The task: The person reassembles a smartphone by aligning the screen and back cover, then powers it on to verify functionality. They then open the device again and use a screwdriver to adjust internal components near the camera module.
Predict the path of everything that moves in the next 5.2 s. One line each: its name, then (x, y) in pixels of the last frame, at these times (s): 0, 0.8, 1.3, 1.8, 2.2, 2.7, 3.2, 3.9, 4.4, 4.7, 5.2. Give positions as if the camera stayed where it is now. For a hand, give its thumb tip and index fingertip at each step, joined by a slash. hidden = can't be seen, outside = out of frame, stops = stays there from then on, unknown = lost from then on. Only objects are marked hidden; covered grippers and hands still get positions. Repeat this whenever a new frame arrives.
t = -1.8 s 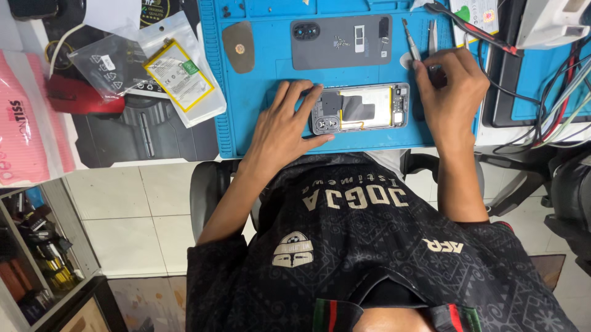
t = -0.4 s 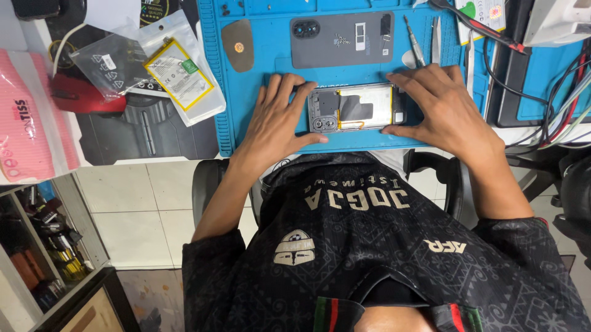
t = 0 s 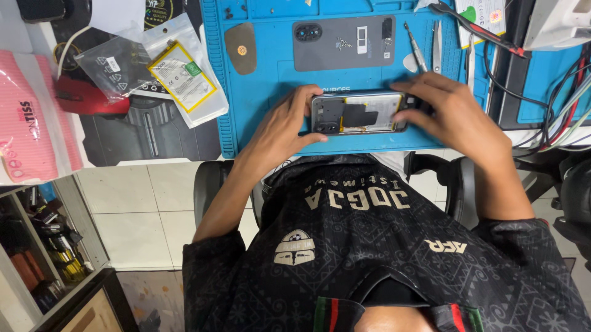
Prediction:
light-blue smartphone with open back: (358, 113) (370, 96) (382, 115) (385, 117) (391, 122) (392, 125) (394, 116) (375, 114) (383, 116) stops
left hand: (327, 142)/(318, 91) (315, 85)/(319, 70) (372, 114)/(380, 101) (366, 129)/(363, 108) (374, 131)/(370, 112) (370, 126)/(366, 104) (366, 114)/(366, 107) (382, 121)/(377, 103) (367, 138)/(348, 105) (375, 131)/(361, 119) (377, 146)/(369, 135)
right hand: (395, 123)/(393, 86) (411, 112)/(419, 96) (385, 122)/(400, 103) (409, 117)/(416, 105) (416, 118)/(421, 112) (417, 122)/(420, 115) (417, 113)/(420, 100) (380, 118)/(383, 106) (390, 120)/(390, 109) (388, 130)/(390, 117) (390, 141)/(399, 126)

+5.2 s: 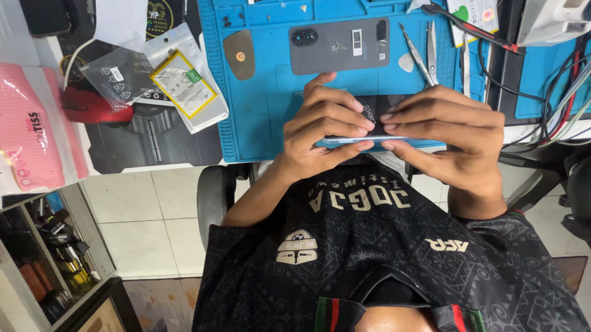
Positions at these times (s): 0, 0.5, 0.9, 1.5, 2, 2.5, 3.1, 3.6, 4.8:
light-blue smartphone with open back: (379, 120) (381, 120) (382, 118) (383, 118) (391, 130) (407, 116) (396, 133) (392, 136) (398, 103)
left hand: (372, 148)/(363, 137) (352, 135)/(336, 123) (375, 129)/(370, 112) (367, 135)/(364, 121) (397, 149)/(397, 137) (385, 128)/(382, 114) (388, 139)/(380, 127) (381, 146)/(372, 135) (370, 109)/(389, 96)
right hand: (383, 142)/(391, 127) (400, 139)/(410, 122) (398, 121)/(406, 112) (446, 127)/(439, 116) (434, 139)/(427, 119) (456, 106)/(456, 85) (424, 141)/(433, 110) (415, 152)/(422, 133) (406, 110)/(417, 99)

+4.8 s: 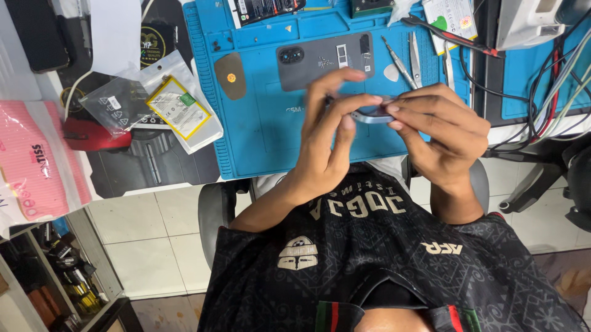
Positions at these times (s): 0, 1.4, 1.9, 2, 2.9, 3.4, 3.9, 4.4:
light-blue smartphone with open back: (377, 113) (373, 108) (365, 106) (367, 104) (357, 98) (371, 90) (397, 102) (398, 116)
left hand: (351, 120)/(368, 106) (370, 133)/(319, 82) (355, 128)/(312, 82) (354, 126)/(311, 83) (323, 98)/(331, 42) (315, 70)/(382, 57) (369, 82)/(387, 64) (383, 114)/(417, 78)
right hand: (386, 118)/(394, 108) (389, 136)/(405, 115) (413, 129)/(424, 114) (413, 129)/(424, 112) (425, 122)/(421, 119) (423, 133)/(424, 118) (391, 154)/(396, 141) (409, 140)/(415, 127)

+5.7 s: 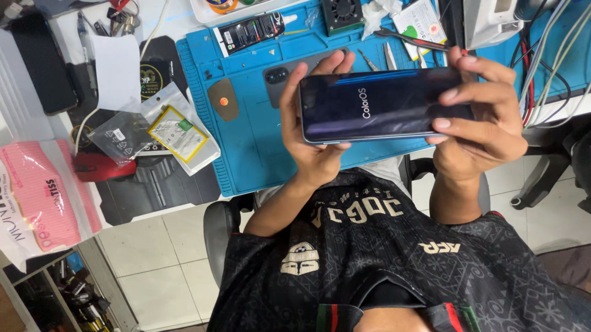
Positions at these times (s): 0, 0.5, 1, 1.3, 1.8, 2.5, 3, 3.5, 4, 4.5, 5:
light-blue smartphone with open back: (386, 105) (369, 104) (376, 108) (374, 114) (377, 121) (394, 119) (387, 97) (394, 103) (388, 115) (380, 113) (364, 143)
left hand: (349, 147)/(306, 68) (341, 143)/(295, 57) (342, 152)/(297, 47) (379, 163)/(300, 47) (369, 166)/(306, 50) (364, 151)/(361, 51) (318, 110)/(314, 78) (323, 118)/(317, 82) (333, 179)/(331, 70) (339, 177)/(324, 75) (341, 161)/(340, 105)
right hand: (420, 129)/(434, 115) (400, 147)/(469, 66) (403, 150)/(449, 52) (389, 157)/(453, 65) (393, 179)/(477, 75) (396, 178)/(481, 110) (408, 131)/(466, 54) (412, 133)/(471, 61) (411, 143)/(448, 72) (410, 145)/(431, 76) (374, 183)/(350, 124)

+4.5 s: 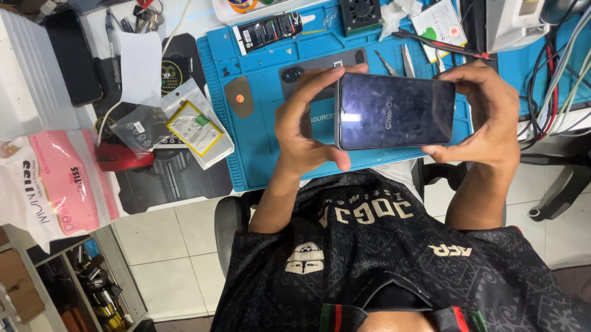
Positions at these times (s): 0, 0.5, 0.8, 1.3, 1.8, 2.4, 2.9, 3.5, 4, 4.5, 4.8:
light-blue smartphone with open back: (395, 112) (378, 140) (389, 139) (391, 134) (390, 126) (334, 117) (345, 123) (374, 115) (415, 142) (425, 147) (426, 146)
left hand: (352, 174)/(342, 71) (355, 155)/(356, 101) (350, 119)/(344, 114) (352, 109)/(346, 111) (345, 109)/(341, 84) (274, 89)/(316, 37) (292, 85)/(340, 37) (322, 75)/(379, 18) (373, 123)/(423, 54) (391, 138)/(413, 52) (393, 138)/(414, 53)
right hand: (424, 146)/(449, 76) (386, 182)/(365, 122) (433, 157)/(348, 169) (442, 151)/(364, 175) (445, 130)/(373, 174) (473, 50)/(462, 25) unknown

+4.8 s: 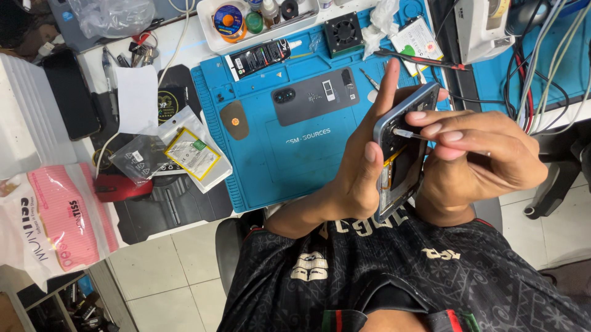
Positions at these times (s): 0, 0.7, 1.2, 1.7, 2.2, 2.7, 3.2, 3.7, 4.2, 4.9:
thin white-tipped swab tool: (432, 139) (446, 127) (451, 126) (443, 131) (440, 124) (452, 119) (452, 124) (437, 126) (456, 121) (436, 122)
left hand: (374, 145)/(386, 71) (381, 139)/(394, 71) (378, 138)/(397, 72) (380, 136)/(399, 72) (377, 132)/(396, 70) (379, 133)/(400, 73) (382, 135)/(401, 74) (378, 129)/(399, 72) (382, 131)/(403, 74) (376, 126)/(396, 71)
right hand: (438, 143)/(450, 131) (458, 118)/(459, 114) (471, 119)/(471, 113) (444, 119)/(451, 119) (443, 112)/(447, 113) (466, 112)/(461, 113) (460, 115)/(460, 114) (439, 113)/(446, 115) (468, 111)/(469, 112) (441, 106)/(446, 111)

